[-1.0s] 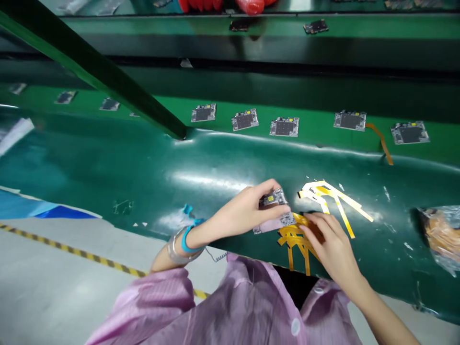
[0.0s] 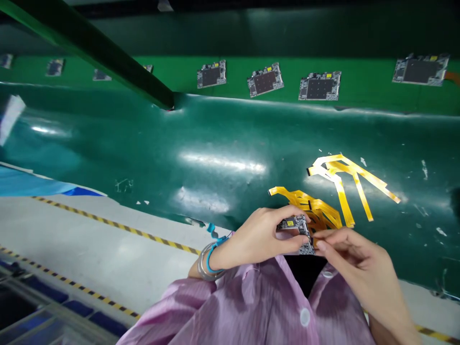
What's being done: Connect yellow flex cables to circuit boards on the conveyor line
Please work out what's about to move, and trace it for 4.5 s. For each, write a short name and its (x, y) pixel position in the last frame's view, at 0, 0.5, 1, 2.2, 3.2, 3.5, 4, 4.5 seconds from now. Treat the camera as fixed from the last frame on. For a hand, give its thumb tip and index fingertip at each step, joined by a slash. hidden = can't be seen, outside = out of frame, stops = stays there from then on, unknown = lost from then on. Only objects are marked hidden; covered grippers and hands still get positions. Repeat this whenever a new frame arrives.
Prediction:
gray circuit board: (298, 235) (297, 240) (293, 232) outside stops
gray circuit board: (265, 80) (265, 80) (265, 80) (243, 84) (244, 200) (259, 207) (287, 223) (295, 230)
yellow flex cable: (318, 240) (317, 245) (315, 241) (418, 64) stops
yellow flex cable: hidden hidden hidden hidden hidden (295, 215) (329, 250) (319, 241)
left hand: (305, 239)/(306, 224) (307, 245)/(308, 230) (315, 230)/(290, 227) (245, 80)/(231, 77) (248, 176)/(244, 186) (273, 194)/(262, 198) (296, 228)/(288, 224) (301, 235)/(294, 227)
right hand: (319, 243)/(322, 251) (315, 248)/(321, 258) (317, 242)/(312, 243) (368, 49)/(372, 51) (300, 220)/(297, 220) (297, 212)/(297, 219) (312, 233)/(317, 240) (310, 239)/(319, 245)

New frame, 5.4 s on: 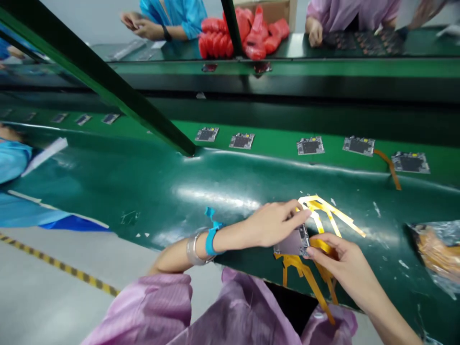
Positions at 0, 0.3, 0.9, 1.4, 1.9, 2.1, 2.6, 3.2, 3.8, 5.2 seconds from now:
gray circuit board: (293, 238) (315, 231) (308, 147) stops
gray circuit board: (310, 146) (321, 146) (267, 172) (292, 242) (257, 212) (250, 218) (276, 244) (282, 252) (285, 244) (320, 145)
gray circuit board: (241, 141) (241, 141) (241, 141) (241, 141) (241, 141) (241, 141) (241, 141) (241, 141) (241, 141) (250, 223)
yellow flex cable: (325, 249) (359, 250) (335, 164) stops
yellow flex cable: hidden hidden hidden hidden hidden (287, 257) (292, 245) (295, 255) (300, 243) (347, 162)
left hand: (311, 210)/(304, 215) (321, 150)/(318, 132) (264, 166)/(260, 165) (292, 240)/(282, 236) (260, 203)/(254, 204) (261, 205)/(253, 211) (290, 252)/(284, 247) (293, 262)/(290, 251) (298, 255)/(286, 248) (257, 216)/(258, 215)
right hand: (307, 248)/(307, 247) (333, 240)/(328, 238) (325, 140)/(330, 139) (305, 225)/(307, 226) (295, 244)/(294, 246) (290, 261)/(292, 267) (302, 258)/(310, 266) (299, 265)/(308, 275) (295, 265)/(296, 250) (293, 212)/(292, 213)

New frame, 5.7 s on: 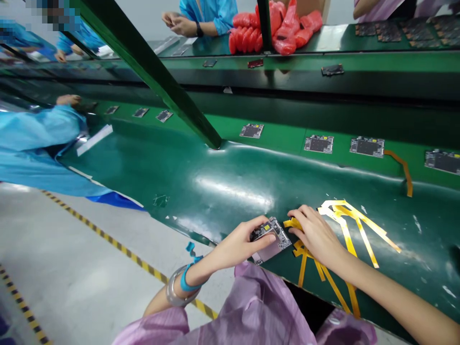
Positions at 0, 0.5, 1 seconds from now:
gray circuit board: (270, 241) (274, 238) (312, 252)
yellow flex cable: (293, 223) (311, 207) (367, 272)
left hand: (276, 236)/(275, 236) (286, 239)/(281, 238) (323, 252)/(320, 252)
right hand: (295, 227)/(290, 224) (305, 211)/(304, 210) (351, 260)/(350, 260)

